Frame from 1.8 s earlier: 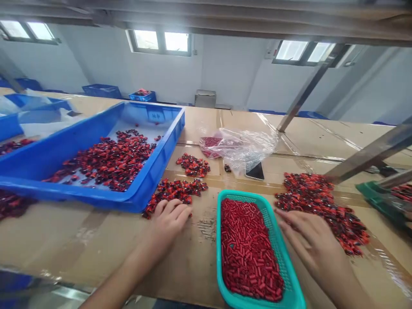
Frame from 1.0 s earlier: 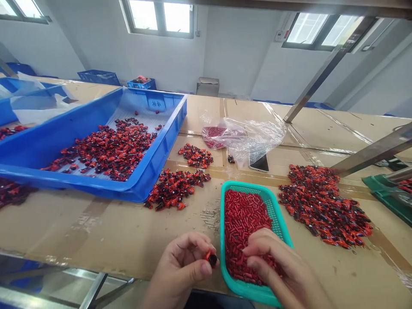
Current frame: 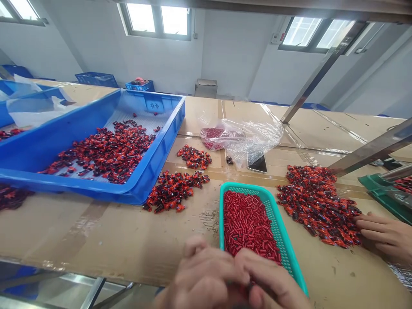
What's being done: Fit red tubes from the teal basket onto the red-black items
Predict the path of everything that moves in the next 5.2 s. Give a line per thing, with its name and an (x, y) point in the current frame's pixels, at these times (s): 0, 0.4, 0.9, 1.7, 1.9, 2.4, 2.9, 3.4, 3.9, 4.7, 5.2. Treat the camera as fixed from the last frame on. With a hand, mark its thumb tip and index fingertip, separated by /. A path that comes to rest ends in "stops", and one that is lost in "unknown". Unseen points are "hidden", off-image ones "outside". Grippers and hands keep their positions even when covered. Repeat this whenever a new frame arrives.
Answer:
red-black plastic item: hidden hidden hidden (226, 282) (227, 286) (233, 299) hidden hidden hidden hidden hidden
red-black plastic item: hidden hidden hidden hidden hidden hidden hidden hidden (212, 205) (216, 269) (224, 287)
left hand: (237, 270)/(229, 268) (202, 172)/(198, 166) (207, 172)/(204, 167) (218, 281)/(229, 262) (220, 289)/(232, 280) (225, 295)/outside unknown

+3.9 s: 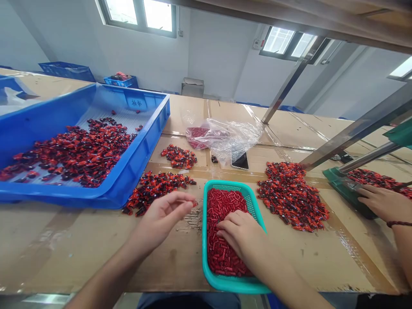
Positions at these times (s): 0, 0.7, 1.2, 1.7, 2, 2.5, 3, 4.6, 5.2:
red-black plastic item: (194, 203) (196, 266) (203, 283) outside hidden hidden hidden hidden hidden
red-black plastic item: hidden hidden hidden hidden hidden (190, 199) (193, 257) (231, 282) hidden
left hand: (192, 202)/(196, 201) (187, 266)/(206, 253) outside/(220, 290) (220, 297)/(220, 286) (195, 184)/(198, 182) (196, 198)/(199, 194) (194, 254)/(200, 253) (217, 269)/(229, 269) (199, 180)/(198, 173)
right hand: (220, 226)/(218, 230) (214, 269)/(214, 284) (204, 282)/(217, 294) (270, 239)/(257, 239) (273, 191)/(275, 192) (228, 232)/(227, 236) (231, 226)/(229, 231) (236, 281)/(213, 265) (246, 220)/(241, 210)

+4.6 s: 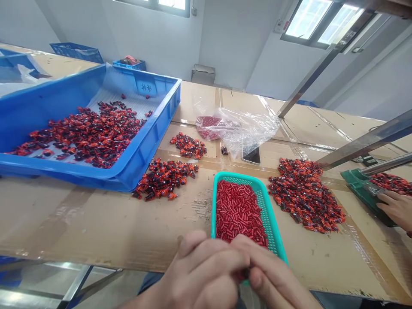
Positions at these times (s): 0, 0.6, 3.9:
left hand: (230, 260)/(243, 261) (209, 170)/(207, 163) (231, 251)/(223, 265)
right hand: (251, 275)/(224, 255) (257, 214)/(252, 203) (251, 260)/(225, 248)

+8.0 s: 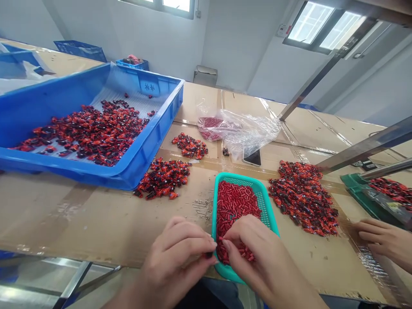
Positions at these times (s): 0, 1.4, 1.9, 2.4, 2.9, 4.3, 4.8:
red-black plastic item: hidden hidden (197, 199) (204, 243) (212, 254) (233, 280) (240, 279)
left hand: (212, 250)/(217, 250) (197, 161)/(194, 153) (199, 199)/(203, 197) (201, 241)/(211, 242) (198, 248)/(211, 259) (225, 271)/(203, 305) (230, 263)/(213, 299)
right hand: (230, 241)/(230, 255) (292, 195)/(292, 193) (235, 220)/(234, 226) (233, 220)/(227, 220) (233, 237)/(230, 243) (239, 284)/outside (252, 277)/(222, 302)

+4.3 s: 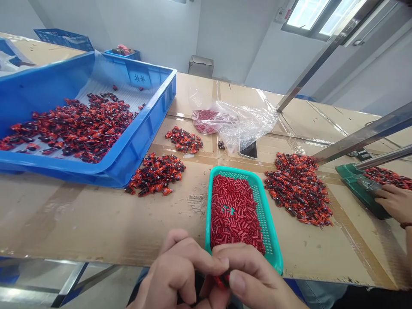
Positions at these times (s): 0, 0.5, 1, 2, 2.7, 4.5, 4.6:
left hand: (216, 269)/(190, 307) (221, 260)/(201, 300) (224, 267)/(209, 306) (181, 165)/(179, 161) (191, 184)/(183, 182) (185, 168)/(182, 163) (185, 167)/(184, 159)
right hand: (228, 284)/outside (241, 275)/(212, 300) (231, 275)/(223, 298) (298, 187)/(297, 187) (239, 215)/(234, 222) unknown

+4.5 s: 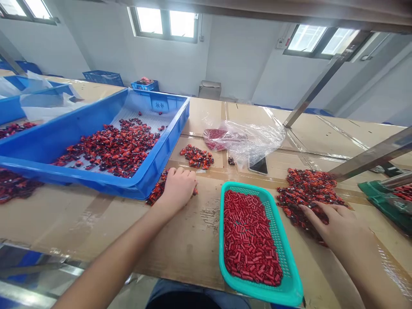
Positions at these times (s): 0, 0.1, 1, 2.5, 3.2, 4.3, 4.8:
red-black plastic item: hidden hidden (222, 244) (258, 293) hidden hidden hidden
red-black plastic item: hidden hidden hidden hidden hidden (204, 226) (225, 288)
left hand: (199, 182)/(197, 178) (199, 181)/(198, 174) (216, 245)/(215, 243) (234, 284)/(247, 283) (183, 205)/(190, 204) (206, 227)/(212, 223) outside/(226, 282)

